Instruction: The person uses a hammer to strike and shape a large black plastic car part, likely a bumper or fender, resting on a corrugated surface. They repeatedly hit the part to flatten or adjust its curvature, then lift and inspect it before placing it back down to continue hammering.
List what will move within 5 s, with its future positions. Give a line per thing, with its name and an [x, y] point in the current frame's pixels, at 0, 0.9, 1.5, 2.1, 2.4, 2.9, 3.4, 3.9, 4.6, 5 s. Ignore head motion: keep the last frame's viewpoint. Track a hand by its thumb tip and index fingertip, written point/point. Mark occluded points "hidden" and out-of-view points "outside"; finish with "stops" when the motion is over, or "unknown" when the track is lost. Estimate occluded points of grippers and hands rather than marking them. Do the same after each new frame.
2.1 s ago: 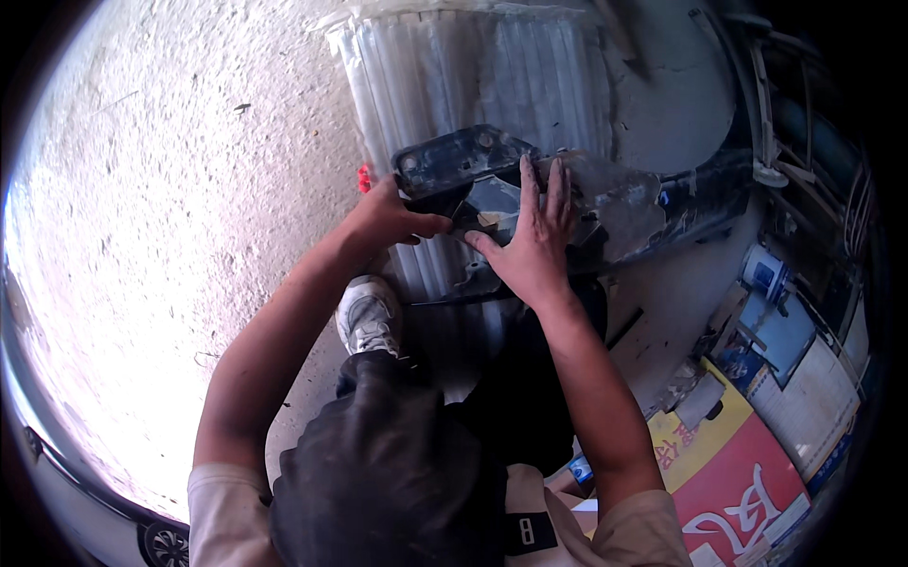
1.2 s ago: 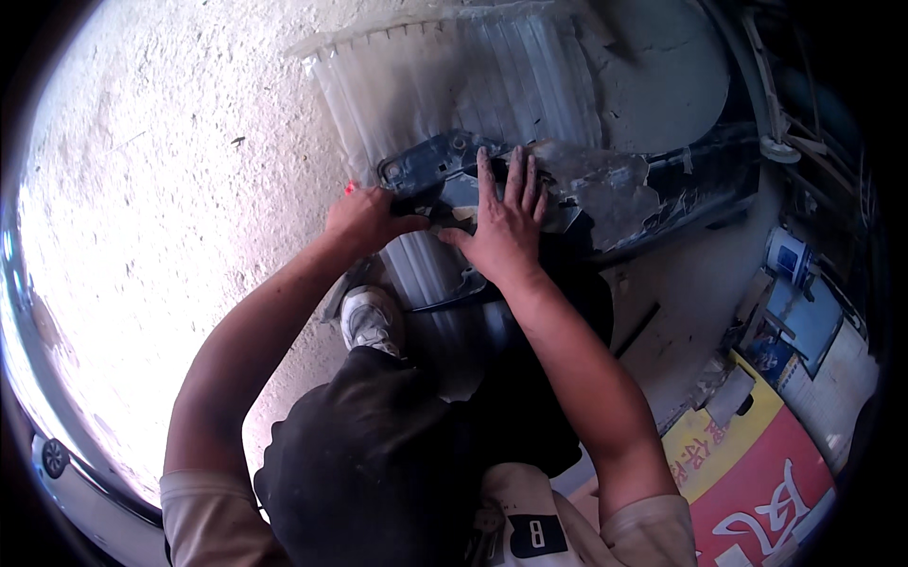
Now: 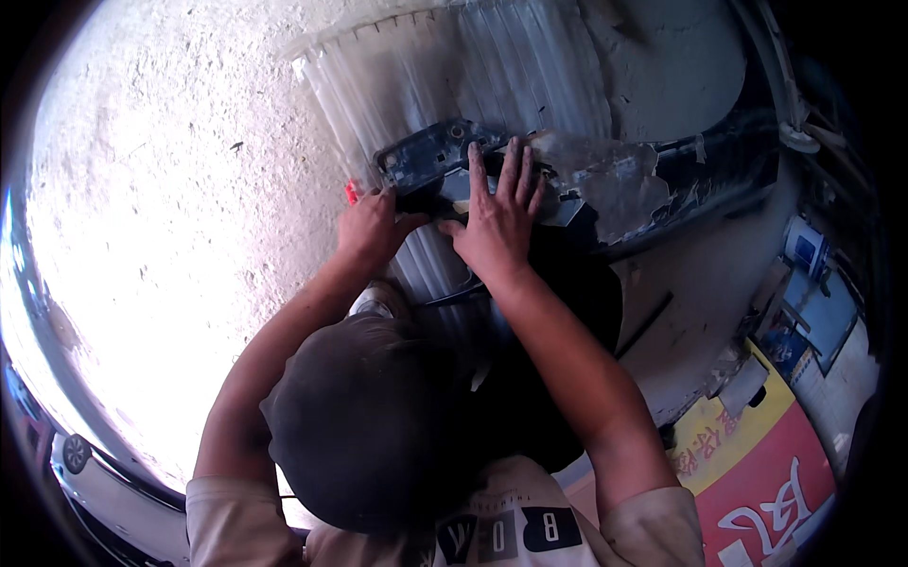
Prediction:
black car fender with peeling paint: [585, 201] [585, 203] [587, 199] [573, 196] [570, 195] [559, 198] [577, 196] [575, 187] [583, 197] [576, 203]
flat metal chisel bar: [343, 281] [343, 281] [343, 281] [343, 281] [343, 281] [343, 281] [343, 281] [343, 281] [351, 270] [361, 262]
left hand: [424, 219]/[390, 202] [383, 236]/[372, 228] [403, 226]/[392, 218] [425, 232]/[433, 233] [424, 233]/[435, 232] [393, 216]/[407, 210] [425, 226]/[438, 222] [443, 230]/[455, 228] [370, 275]/[347, 262] [384, 266]/[364, 255]
right hand: [450, 219]/[477, 145] [472, 220]/[507, 152] [589, 252]/[633, 245] [553, 246]/[619, 219] [557, 245]/[623, 221] [545, 237]/[606, 205] [470, 174]/[484, 126] [483, 180]/[493, 129] [512, 264]/[540, 205] [455, 227]/[447, 158]

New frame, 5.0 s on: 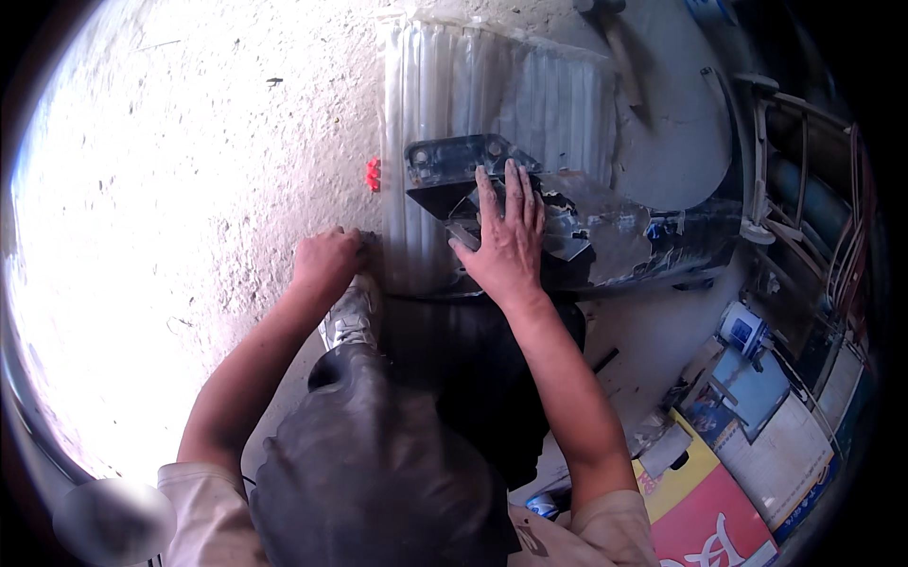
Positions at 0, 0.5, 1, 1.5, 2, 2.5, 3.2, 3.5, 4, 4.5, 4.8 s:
black car fender with peeling paint: [585, 238] [584, 236] [589, 231] [601, 240] [605, 245] [597, 244] [588, 237] [585, 237] [585, 230] stops
rectangular metal block: hidden hidden hidden hidden hidden [310, 373] [384, 188] [406, 183] [404, 185] hidden hidden
flat metal chisel bar: [355, 247] [254, 211] stops
left hand: [366, 261]/[348, 245] [251, 230]/[229, 218] [333, 393]/[330, 370] [341, 379]/[329, 361] [316, 399]/[302, 382] [306, 385]/[299, 369] [385, 213]/[371, 171] [411, 200]/[401, 157] [402, 203]/[399, 157] [423, 210]/[431, 135] [433, 215]/[456, 144]
right hand: [461, 237]/[484, 167] [463, 238]/[485, 170] [466, 240]/[477, 172] [477, 241]/[485, 174] [471, 241]/[484, 173] [469, 240]/[481, 173] [482, 240]/[490, 171] [479, 240]/[488, 171] [452, 244]/[486, 161] [449, 233]/[486, 161] [455, 231]/[483, 163]

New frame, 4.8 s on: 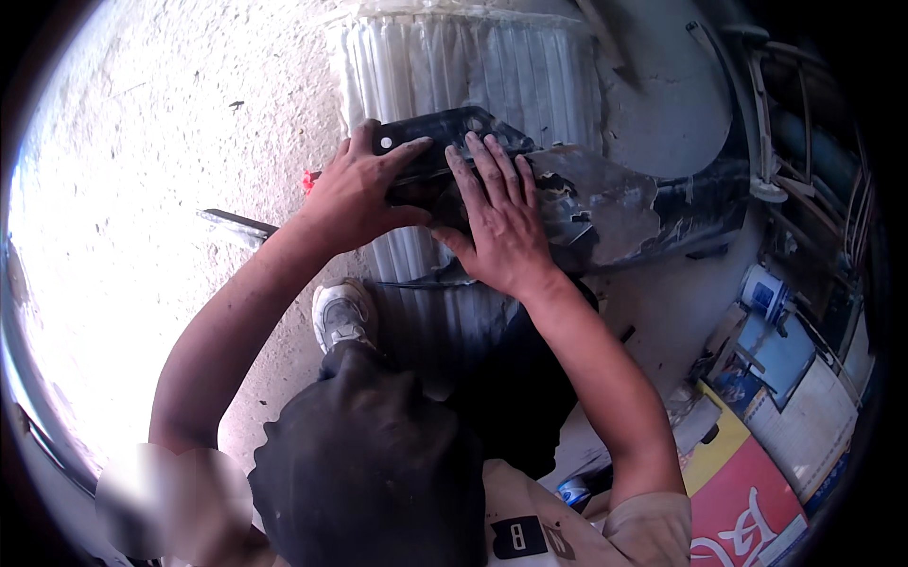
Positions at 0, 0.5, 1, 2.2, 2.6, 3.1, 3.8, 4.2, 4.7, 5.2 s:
black car fender with peeling paint: [582, 210] [586, 209] [590, 211] [598, 215] [584, 219] [577, 227] [595, 216] [585, 214] [549, 200] [555, 204]
left hand: [414, 215]/[428, 137] [411, 216]/[432, 144] [415, 213]/[434, 141] [540, 211]/[526, 137] [559, 217]/[527, 136] [553, 200]/[519, 131] [524, 192]/[509, 129] [514, 187]/[502, 132] [486, 169]/[485, 120] [490, 182]/[481, 128]
right hand: [439, 229]/[457, 153] [439, 226]/[451, 162] [437, 219]/[452, 161] [594, 352]/[613, 360] [572, 348]/[573, 355] [602, 363]/[608, 359] [576, 377]/[585, 379] [528, 408]/[533, 412] [515, 432]/[513, 435] [520, 441]/[515, 447]

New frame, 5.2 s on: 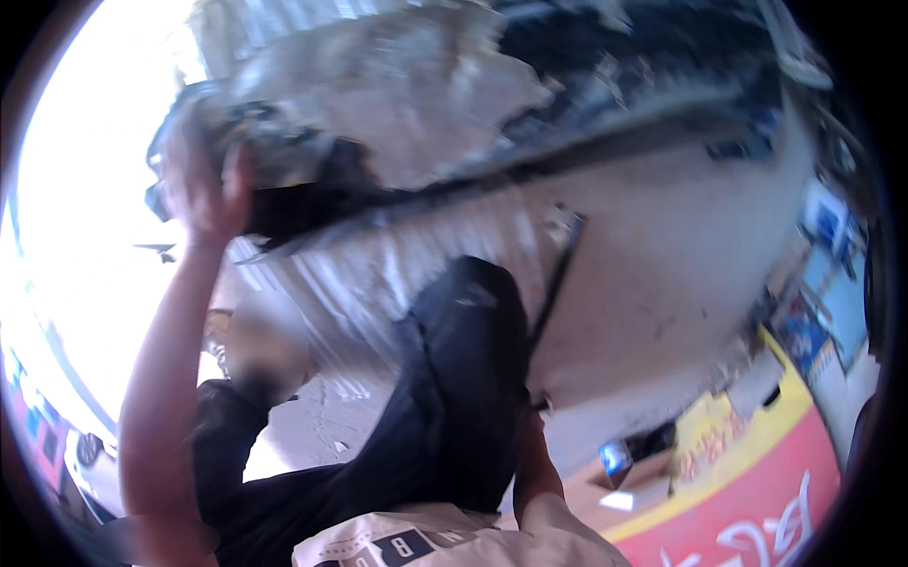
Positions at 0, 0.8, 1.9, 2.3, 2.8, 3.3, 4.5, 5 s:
black car fender with peeling paint: [390, 113] [321, 135] [277, 101] [277, 100] [271, 103] [273, 103] [275, 183] [196, 180]
steel pick hammer: [539, 403] [676, 301] [267, 231] [268, 203] [264, 231] [266, 234] [180, 70] [152, 96]
left hand: [252, 134]/[210, 92] [274, 116]/[216, 69] [286, 108]/[226, 64] [285, 108]/[227, 62] [284, 114]/[222, 69] [283, 115]/[224, 68] [242, 123]/[206, 83] [167, 130]/[180, 138]
right hand: [529, 408]/[527, 414] [661, 295]/[675, 265] [244, 257]/[294, 204] [241, 242]/[307, 188] [245, 275]/[293, 211] [255, 260]/[290, 204] [206, 137]/[254, 115] [227, 168]/[231, 126]

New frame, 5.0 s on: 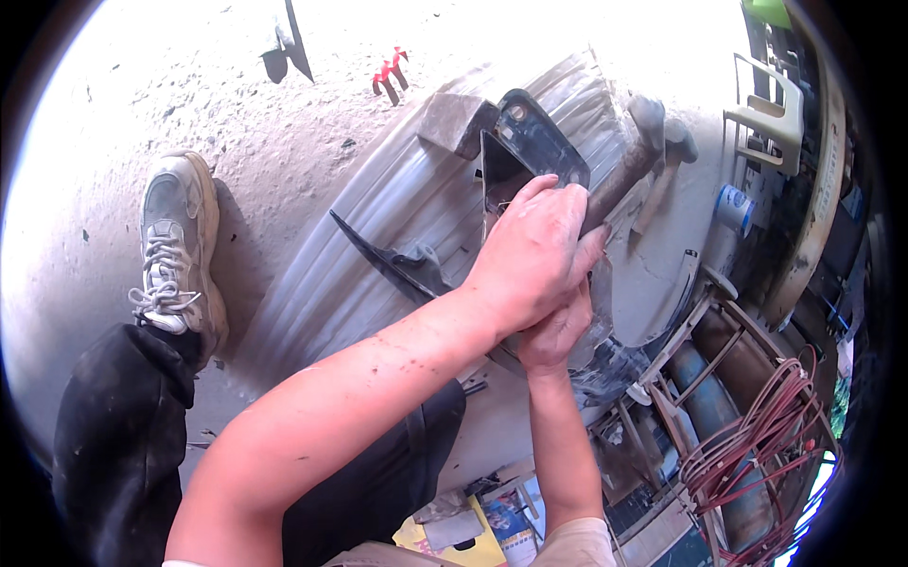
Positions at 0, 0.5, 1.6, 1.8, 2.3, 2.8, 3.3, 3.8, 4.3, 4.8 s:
black car fender with peeling paint: [589, 315] [529, 306] [533, 287] [526, 279] [519, 277] stops
steel pick hammer: [619, 181] [470, 102] [359, 243] [367, 250] [384, 281] [399, 285] [404, 288] [400, 289] [405, 287] [405, 275]
left hand: [600, 231]/[578, 222] [494, 131]/[474, 144] [377, 264]/[368, 275] [385, 267]/[377, 282] [383, 285]/[412, 310] [384, 294]/[421, 297] [375, 286]/[420, 314] [384, 286]/[432, 319] [385, 282]/[432, 320] [378, 270]/[424, 310]
right hand: [548, 275]/[562, 248] [483, 232]/[578, 176] [486, 245]/[549, 186] [488, 242]/[554, 182] [488, 237]/[558, 182] stops

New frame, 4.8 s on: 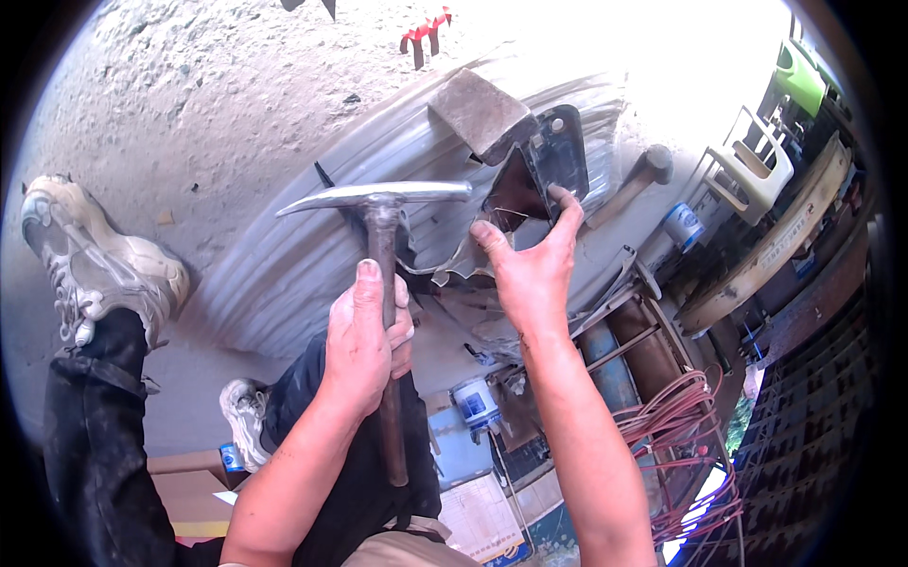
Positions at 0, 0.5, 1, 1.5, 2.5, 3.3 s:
black car fender with peeling paint: [491, 275] [490, 273] [489, 272] [490, 276] [503, 288] [500, 279]
steel pick hammer: [382, 255] [397, 263] [397, 250] [394, 245] [202, 213] [233, 285]
left hand: [362, 257]/[401, 301] [372, 265]/[410, 308] [374, 255]/[412, 304] [378, 249]/[404, 305] [200, 207]/[184, 229] [349, 245]/[326, 193]

